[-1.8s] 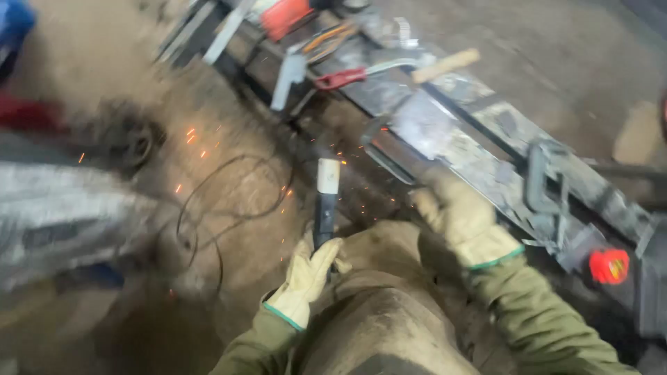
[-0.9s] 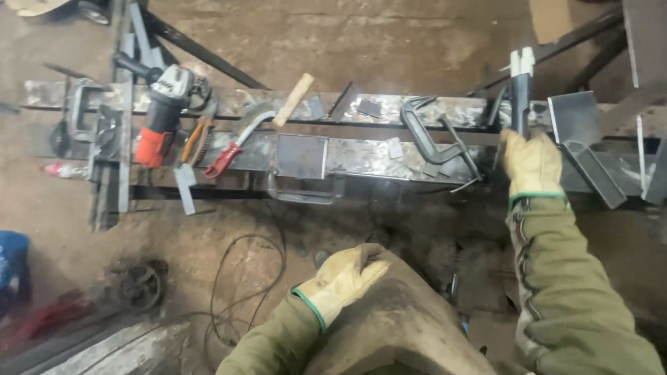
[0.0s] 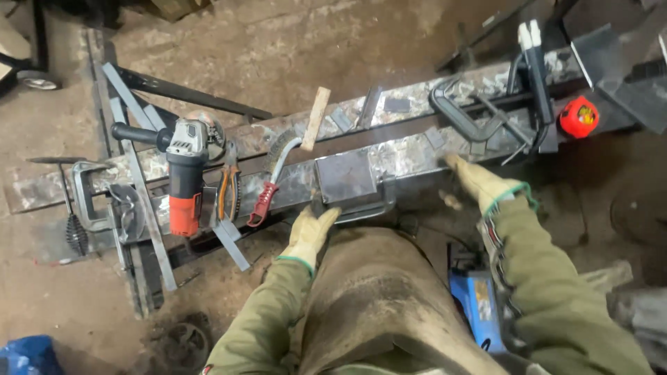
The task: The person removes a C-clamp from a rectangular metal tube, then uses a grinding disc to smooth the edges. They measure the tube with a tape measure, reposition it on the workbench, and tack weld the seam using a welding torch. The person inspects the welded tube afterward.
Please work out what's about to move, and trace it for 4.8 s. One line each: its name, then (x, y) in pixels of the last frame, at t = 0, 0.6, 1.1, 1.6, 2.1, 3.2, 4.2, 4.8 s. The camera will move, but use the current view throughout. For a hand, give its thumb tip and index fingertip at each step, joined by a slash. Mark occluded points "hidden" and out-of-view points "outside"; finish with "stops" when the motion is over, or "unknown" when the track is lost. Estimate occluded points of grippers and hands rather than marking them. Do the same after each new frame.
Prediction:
large grey C-clamp: (363, 211) (362, 211) (365, 215) (363, 218) (362, 221) (363, 235) (449, 135) (443, 122)
left hand: (339, 215)/(322, 199) (333, 200)/(322, 207) (332, 209)/(330, 203) (328, 211)/(328, 208) (322, 212)/(330, 214) (321, 213)/(334, 229) (374, 193)/(344, 147) (360, 203)/(362, 144)
right hand: (448, 156)/(437, 166) (448, 159)/(440, 162) (451, 163)/(443, 167) (454, 170)/(441, 166) (459, 174)/(454, 173) (453, 192)/(448, 194) (468, 166)/(465, 177) (478, 145)/(488, 145)

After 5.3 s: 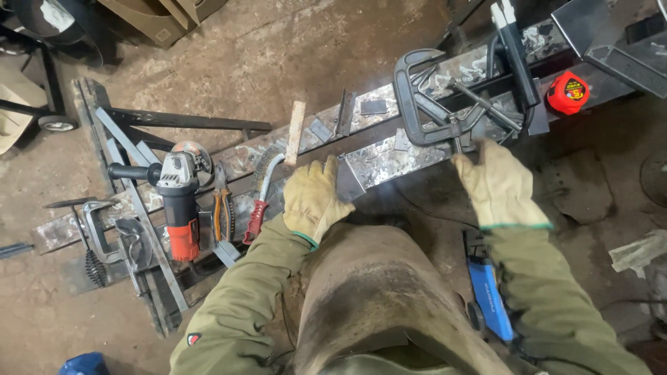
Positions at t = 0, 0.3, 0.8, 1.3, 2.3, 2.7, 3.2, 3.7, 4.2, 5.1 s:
short rectangular steel tube: (342, 182) (343, 181) (338, 182) (338, 189) (337, 193) (319, 192) (292, 199) (306, 208) (321, 198) (326, 204)
round silver metal wheel: hidden hidden hidden hidden hidden (350, 201) (379, 197) (389, 238) (403, 261) (410, 277)
left hand: (353, 210)/(332, 157) (360, 205)/(330, 156) (345, 194)/(318, 155) (323, 193)/(325, 195) (343, 193)/(323, 173) (311, 190)/(323, 179) (267, 174)/(295, 168) (267, 186)/(316, 190) (281, 199)/(330, 199) (303, 219)/(339, 220)
right hand: (453, 156)/(476, 140) (386, 225)/(386, 213) (350, 199)/(341, 200) (347, 206)/(344, 206) (379, 176)/(339, 170) (358, 185)/(343, 180) (381, 197)/(376, 183) (393, 235)/(386, 219) (406, 258)/(396, 245) (409, 275)/(399, 262)

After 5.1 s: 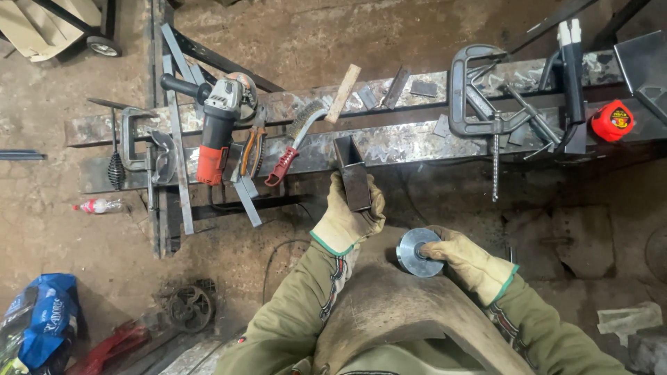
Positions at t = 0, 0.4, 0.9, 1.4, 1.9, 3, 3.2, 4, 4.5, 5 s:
short rectangular steel tube: (352, 173) (350, 172) (357, 177) (361, 179) (361, 180) (327, 208) (332, 206) (346, 220) (362, 227) (367, 195)
left hand: (334, 171)/(370, 178) (329, 171)/(367, 181) (335, 179)/(373, 188) (340, 180)/(381, 193) (334, 178)/(376, 195) (287, 175)/(351, 177) (293, 172)/(354, 178) (324, 203)/(358, 191) (358, 208)/(359, 199) (348, 182)/(354, 174)

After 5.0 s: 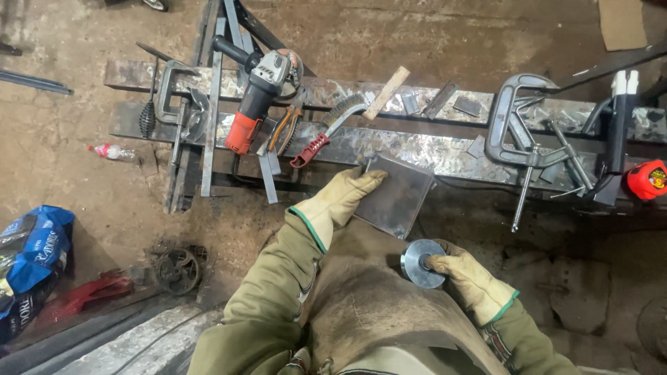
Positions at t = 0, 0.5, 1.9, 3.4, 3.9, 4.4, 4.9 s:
short rectangular steel tube: (393, 196) (390, 187) (393, 188) (350, 199) (274, 197) (228, 198) (219, 215)
round silver metal wheel: (424, 264) (425, 264) (425, 262) (427, 227) (341, 148) (310, 115) (173, 65)
left hand: (378, 179)/(384, 173) (378, 181)/(388, 176) (375, 180)/(383, 176) (334, 196)/(342, 192) (257, 198)/(268, 191) (209, 200)/(224, 196) (201, 225)/(214, 216)
right hand: (428, 260)/(419, 247) (433, 261)/(425, 247) (429, 258)/(421, 247) (428, 222)/(423, 212) (335, 144)/(339, 129) (306, 113)/(310, 114) (170, 64)/(175, 52)

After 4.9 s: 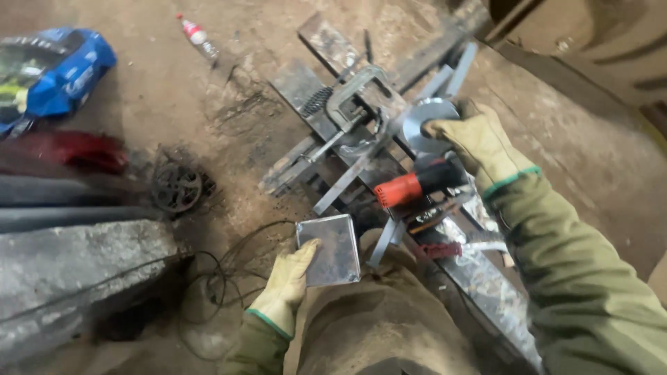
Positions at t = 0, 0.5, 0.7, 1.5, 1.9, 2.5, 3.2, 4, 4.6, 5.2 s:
short rectangular steel tube: (328, 251) (303, 288) (307, 289) (305, 276) (310, 268) (441, 264) (543, 331) (541, 366) outside outside
round silver metal wheel: (429, 127) (322, 41) (324, 44) (331, 45) (326, 40) stops
left hand: (310, 252)/(319, 244) (290, 309)/(288, 288) (295, 305)/(293, 291) (287, 285)/(291, 278) (295, 269)/(298, 270) (409, 238)/(423, 241) (568, 359)/(549, 324) (549, 372)/(517, 343) outside/(528, 352) outside/(561, 363)
right hand: (431, 126)/(436, 113) (313, 39)/(322, 33) (320, 37)/(331, 36) (337, 29)/(350, 24) (338, 4)/outside (478, 283)/(461, 264) (527, 353)/(542, 301) outside/(546, 335) (561, 360)/(544, 342) (569, 356)/(543, 336)

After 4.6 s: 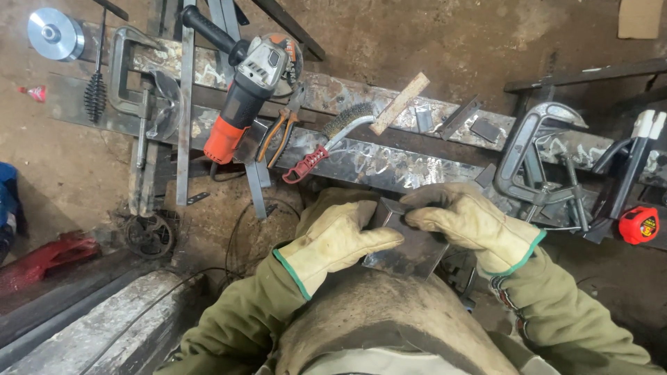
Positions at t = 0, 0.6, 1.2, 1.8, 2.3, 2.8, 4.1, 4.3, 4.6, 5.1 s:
short rectangular steel tube: (406, 240) (414, 232) (426, 256) (396, 237) (399, 234) (383, 226) (400, 197) (400, 195) (408, 196) (416, 193)
left hand: (401, 242)/(383, 226) (416, 244)/(404, 221) (420, 313)/(411, 239) (408, 275)/(381, 230) (381, 236)/(384, 212) (357, 192)/(384, 191) (369, 192)/(405, 218) (366, 192)/(402, 220) (371, 188)/(404, 221) (394, 166)/(395, 196)
right hand: (419, 213)/(408, 202) (436, 201)/(417, 193) (461, 241)/(419, 215) (420, 218)/(408, 206) (447, 213)/(409, 186) (416, 289)/(412, 185) (440, 166)/(418, 149) (446, 168)/(421, 153) (460, 197)/(423, 171) (449, 211)/(435, 192)

